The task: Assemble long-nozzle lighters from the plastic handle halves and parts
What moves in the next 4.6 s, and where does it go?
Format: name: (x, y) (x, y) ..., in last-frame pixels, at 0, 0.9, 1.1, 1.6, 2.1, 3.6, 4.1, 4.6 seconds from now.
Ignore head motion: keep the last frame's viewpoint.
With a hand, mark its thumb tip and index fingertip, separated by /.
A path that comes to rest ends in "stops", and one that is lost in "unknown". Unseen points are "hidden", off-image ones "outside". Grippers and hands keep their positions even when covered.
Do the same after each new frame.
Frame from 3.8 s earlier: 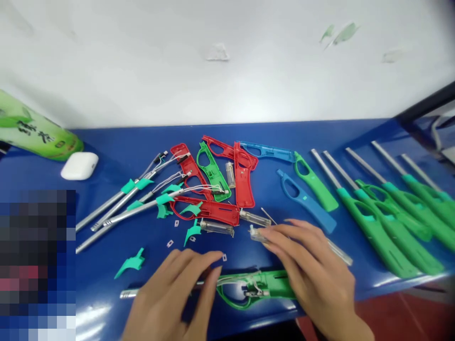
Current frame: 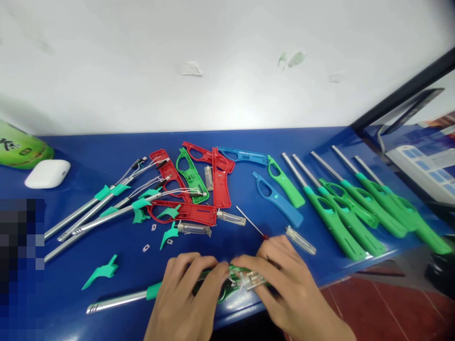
green lighter body with long metal nozzle: (206, 279) (205, 285) (205, 285) (205, 286) (205, 284) (209, 282) (210, 282) (195, 287)
right hand: (252, 270)/(236, 263) (251, 275)/(237, 271) (252, 274)/(238, 271) (250, 277)/(239, 274) (248, 276)/(236, 273) (265, 268)/(238, 265) (269, 270)/(239, 264) (271, 277)/(247, 273)

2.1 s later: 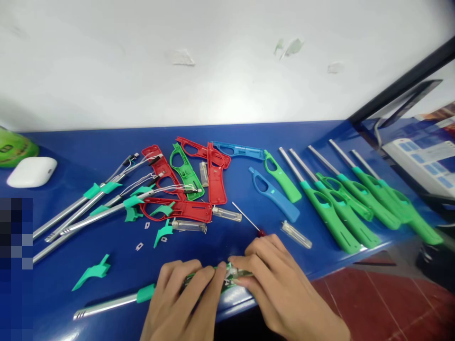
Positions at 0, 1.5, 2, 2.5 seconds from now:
green lighter body with long metal nozzle: (199, 281) (203, 280) (205, 279) (189, 285)
right hand: (243, 273)/(232, 269) (260, 264)/(233, 261) (264, 265)/(234, 260) (266, 273)/(243, 269)

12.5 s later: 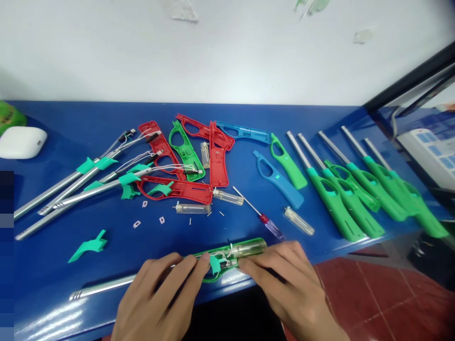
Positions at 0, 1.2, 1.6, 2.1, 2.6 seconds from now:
green lighter body with long metal nozzle: (198, 261) (191, 254) stops
teal trigger: (215, 264) (206, 259) stops
right hand: (255, 266)/(240, 267) (246, 249)/(226, 242) (248, 249)/(229, 242) (241, 248)/(224, 242) (246, 247)/(223, 245)

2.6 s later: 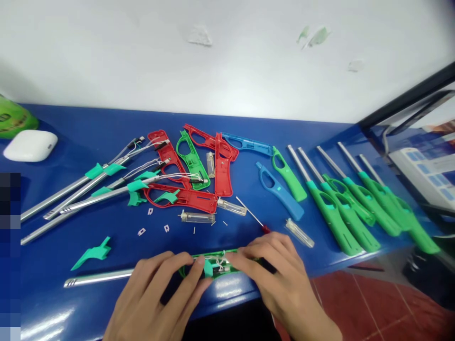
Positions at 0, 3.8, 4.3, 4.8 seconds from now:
green lighter body with long metal nozzle: (192, 261) (183, 268) (179, 269) (172, 269)
green handle half: (289, 176) (313, 181) (224, 260) (209, 269)
right hand: (251, 258)/(228, 256) (319, 189)/(332, 170) (268, 269)/(237, 250) (247, 291)/(220, 268)

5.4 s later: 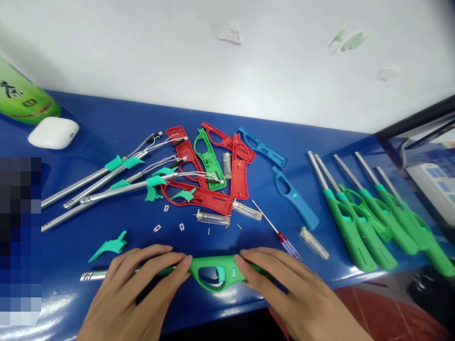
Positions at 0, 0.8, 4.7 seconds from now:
green lighter body with long metal nozzle: (191, 266) (192, 266) (176, 294)
green handle half: (229, 270) (229, 270) (220, 274)
left hand: (159, 279)/(190, 267) (157, 280)/(191, 267) (200, 288)/(215, 260)
right hand: (269, 291)/(236, 266) (264, 286)/(236, 266) (260, 252)/(232, 256)

